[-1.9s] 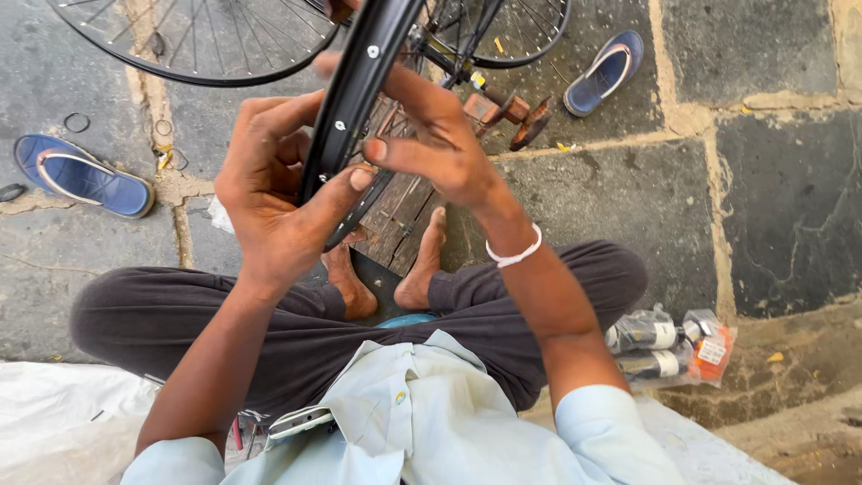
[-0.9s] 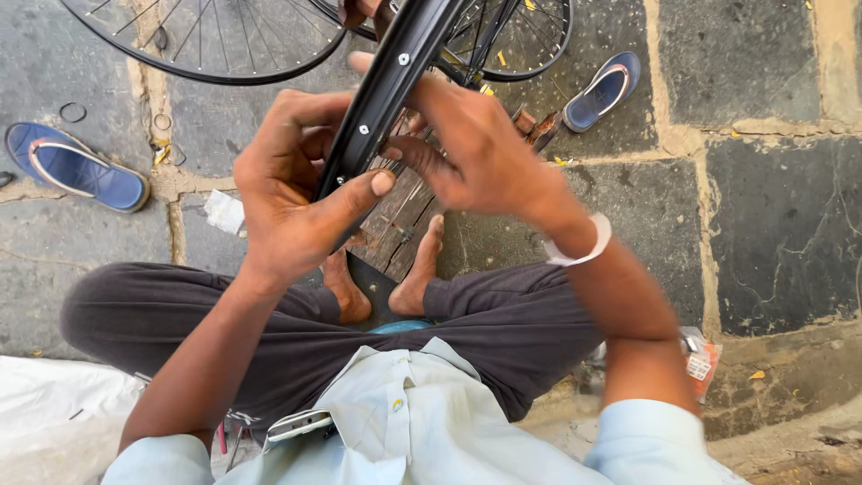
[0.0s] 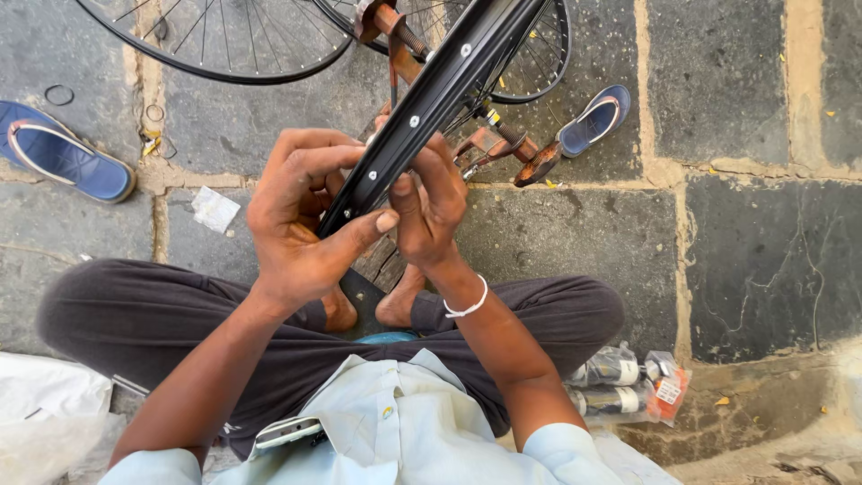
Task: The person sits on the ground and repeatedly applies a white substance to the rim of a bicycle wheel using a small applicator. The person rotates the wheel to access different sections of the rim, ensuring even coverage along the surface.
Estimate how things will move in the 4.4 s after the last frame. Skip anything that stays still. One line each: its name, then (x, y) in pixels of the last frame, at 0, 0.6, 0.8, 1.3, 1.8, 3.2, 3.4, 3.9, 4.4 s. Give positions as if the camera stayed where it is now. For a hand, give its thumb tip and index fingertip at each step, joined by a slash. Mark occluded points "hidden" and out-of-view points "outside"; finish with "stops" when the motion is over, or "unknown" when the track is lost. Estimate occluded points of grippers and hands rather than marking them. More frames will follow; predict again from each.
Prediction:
black spoked bicycle wheel: (428, 108) (431, 116) (436, 115) (450, 97) (440, 98) (412, 105) (403, 131) (355, 170) (362, 173)
small round metal spoke key: hidden hidden hidden hidden hidden hidden (432, 128) (412, 240) (394, 236)
left hand: (390, 215)/(360, 155) (352, 262)/(307, 206) (376, 229)/(339, 177) (348, 204)/(364, 160) (364, 183)/(361, 180) (363, 167)/(369, 190) (386, 150)/(369, 136) (233, 219)/(255, 223) (314, 242)/(316, 246)
right hand: (397, 174)/(398, 147) (430, 162)/(462, 129) (395, 194)/(427, 153) (366, 205)/(400, 165) (394, 196)/(408, 158) (387, 181)/(395, 144) (428, 158)/(436, 135) (395, 237)/(419, 242) (371, 228)/(398, 243)

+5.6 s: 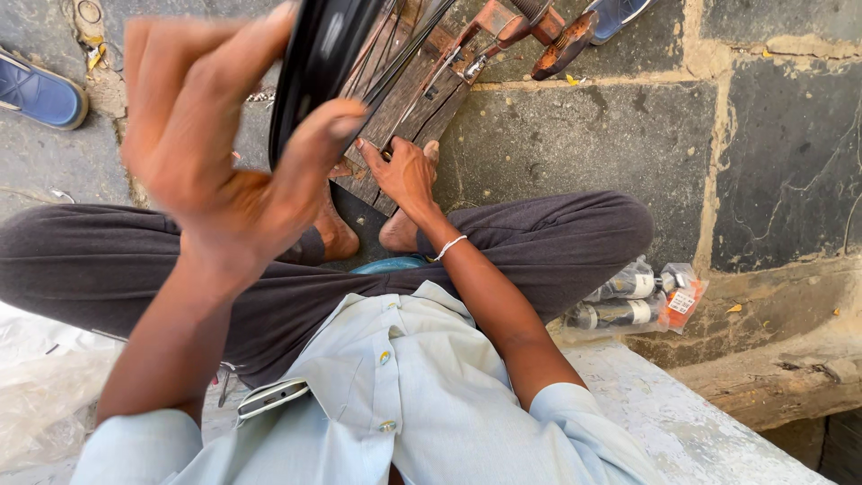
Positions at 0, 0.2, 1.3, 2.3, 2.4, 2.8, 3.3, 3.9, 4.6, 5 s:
black spoked bicycle wheel: (347, 61) (341, 60) (327, 75) (334, 82) (333, 81) (361, 19) outside (385, 1) outside outside
small round metal spoke key: (387, 152) (386, 149) (384, 151) (403, 139) (387, 135) hidden hidden hidden hidden (381, 79)
left hand: (331, 118)/(269, 54) (360, 99)/(301, 29) (342, 127)/(267, 59) (280, 205)/(241, 166) (299, 203)/(245, 149) (327, 168)/(278, 94) (351, 168)/(293, 92) (213, 114)/(227, 38) (281, 120)/(286, 85) (266, 91)/(298, 51)
right hand: (360, 145)/(391, 162) (360, 144)/(390, 159) (356, 143)/(388, 164) (379, 135)/(401, 146) (382, 149)/(393, 139) (343, 106)/(345, 46) (352, 117)/(317, 44) (416, 20)/outside (345, 118)/(407, 64) (378, 97)/(362, 37)

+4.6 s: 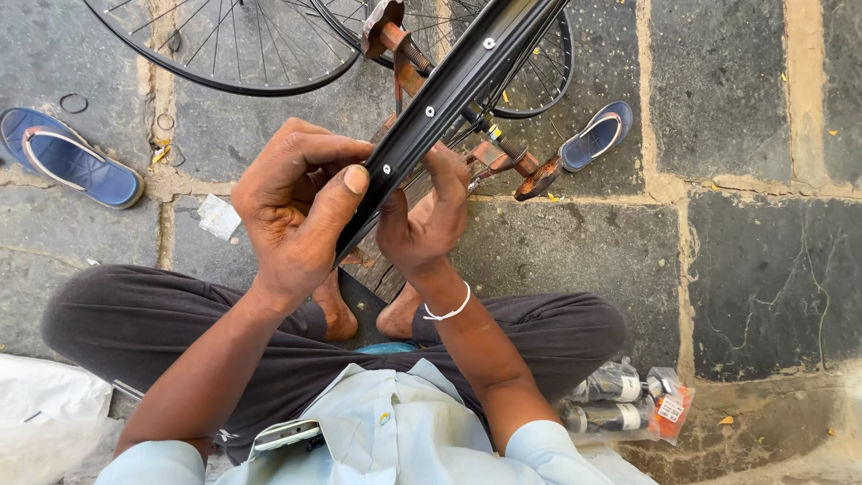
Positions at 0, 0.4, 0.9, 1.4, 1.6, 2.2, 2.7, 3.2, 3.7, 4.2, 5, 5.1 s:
black spoked bicycle wheel: (434, 110) (422, 108) (410, 103) (410, 113) (399, 113) (371, 168) (371, 168) (371, 168) (371, 168) (371, 168) (366, 177) (369, 177)
small round metal spoke key: hidden (414, 158) (407, 139) (408, 151) (421, 184) (439, 234) (409, 246) (383, 219) (382, 224) (383, 220) stops
left hand: (357, 170)/(363, 152) (362, 148)/(376, 133) (358, 131)/(368, 134) (366, 144)/(375, 148) (368, 129)/(364, 136) (293, 185)/(290, 186) (338, 203)/(331, 194) (343, 195)/(332, 186) (349, 203)/(337, 192) (347, 191)/(336, 187) (347, 247)/(340, 239) (348, 244)/(340, 239)
right hand: (386, 180)/(431, 150) (412, 166)/(403, 135) (418, 145)/(401, 132) (411, 158)/(396, 133) (415, 137)/(392, 128) (445, 230)/(439, 232) (405, 250)/(409, 255) (366, 230)/(385, 221) (376, 228)/(384, 223) stops

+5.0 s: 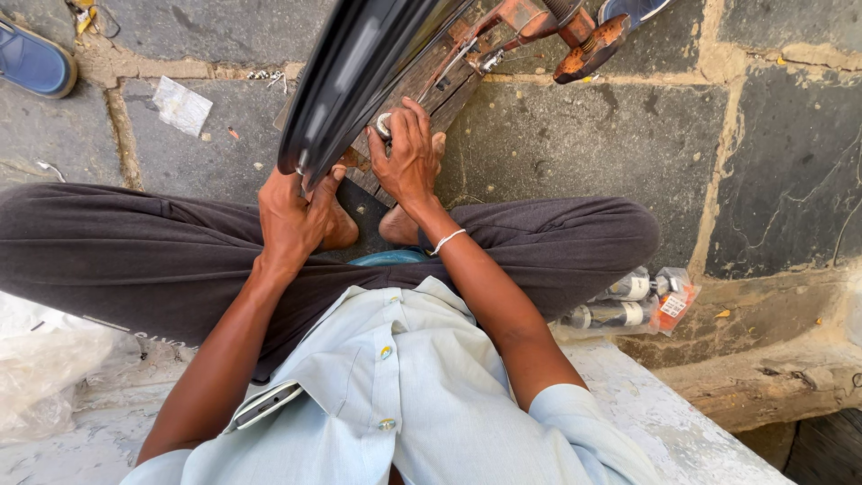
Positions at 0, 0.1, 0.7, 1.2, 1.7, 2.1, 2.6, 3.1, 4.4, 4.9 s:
black spoked bicycle wheel: (357, 78) (362, 77) (376, 44) (347, 83) (362, 77) (360, 72) outside outside (511, 0) (488, 1)
small round metal spoke key: (384, 125) (386, 126) (384, 126) (383, 126) (384, 125) (354, 153) hidden hidden (425, 123) (434, 96)
left hand: (338, 172)/(328, 160) (339, 168)/(328, 160) (380, 89)/outside (338, 171)/(326, 153) (318, 186)/(280, 153) (340, 202)/(276, 127) (395, 170)/(348, 63) (400, 170)/(323, 37) (391, 122)/(369, 91) (387, 117)/(375, 80)
right hand: (370, 129)/(386, 130) (370, 130)/(387, 130) (375, 140)/(392, 116) (370, 130)/(386, 127) (370, 132)/(385, 130) (348, 188)/(369, 148) (369, 119)/(358, 10) (353, 128)/(418, 37) (387, 142)/(442, 109) (431, 115)/(396, 52)

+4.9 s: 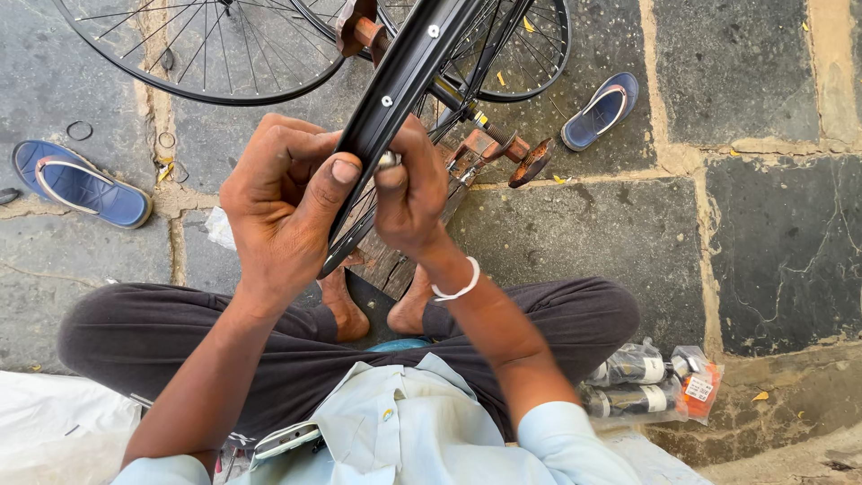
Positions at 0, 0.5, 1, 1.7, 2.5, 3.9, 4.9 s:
black spoked bicycle wheel: (397, 101) (388, 93) (400, 102) (387, 115) (383, 102) (391, 97) (383, 109)
left hand: (349, 160)/(346, 147) (339, 143)/(328, 180) (353, 149)/(346, 136) (342, 154)/(325, 135) (372, 198)/(330, 153) (370, 207)/(333, 147) (372, 214)/(340, 139)
right hand: (383, 166)/(366, 139) (368, 170)/(369, 127) (373, 168)/(368, 128) (392, 157)/(385, 132) (359, 180)/(353, 128) (353, 184)/(345, 129) (360, 194)/(379, 162)

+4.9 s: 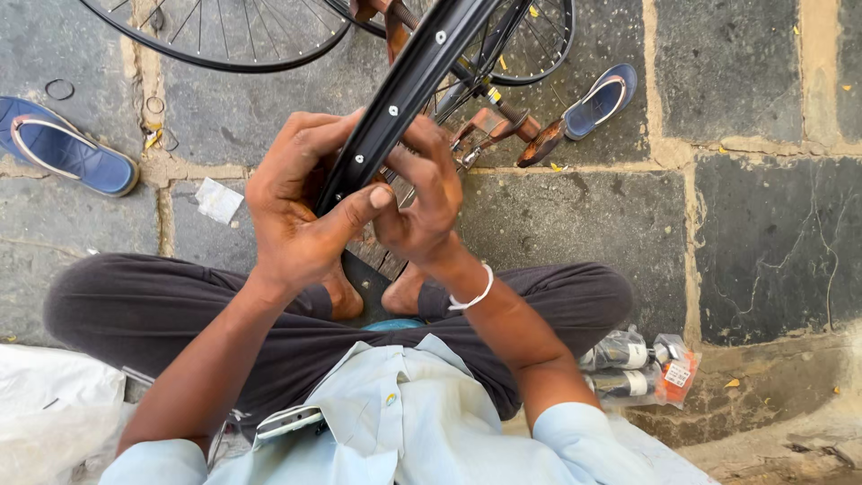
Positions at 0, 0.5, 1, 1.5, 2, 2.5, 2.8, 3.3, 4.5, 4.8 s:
black spoked bicycle wheel: (407, 94) (407, 90) (408, 81) (419, 77) (397, 89) (393, 87) (405, 78) (401, 92) (365, 153) (364, 154)
left hand: (391, 200)/(362, 124) (404, 160)/(371, 84) (399, 175)/(369, 119) (399, 177)/(365, 88) (394, 169)/(363, 94) (391, 164)/(368, 97) (390, 171)/(360, 105) (407, 165)/(380, 61) (330, 223)/(330, 221) (358, 229)/(349, 217)
right hand: (376, 180)/(396, 149) (396, 130)/(412, 62) (383, 150)/(377, 86) (368, 145)/(401, 112) (368, 121)/(393, 83) (376, 134)/(385, 83) (375, 127)/(378, 84) (386, 142)/(405, 111) (376, 213)/(403, 228) (374, 212)/(400, 227)

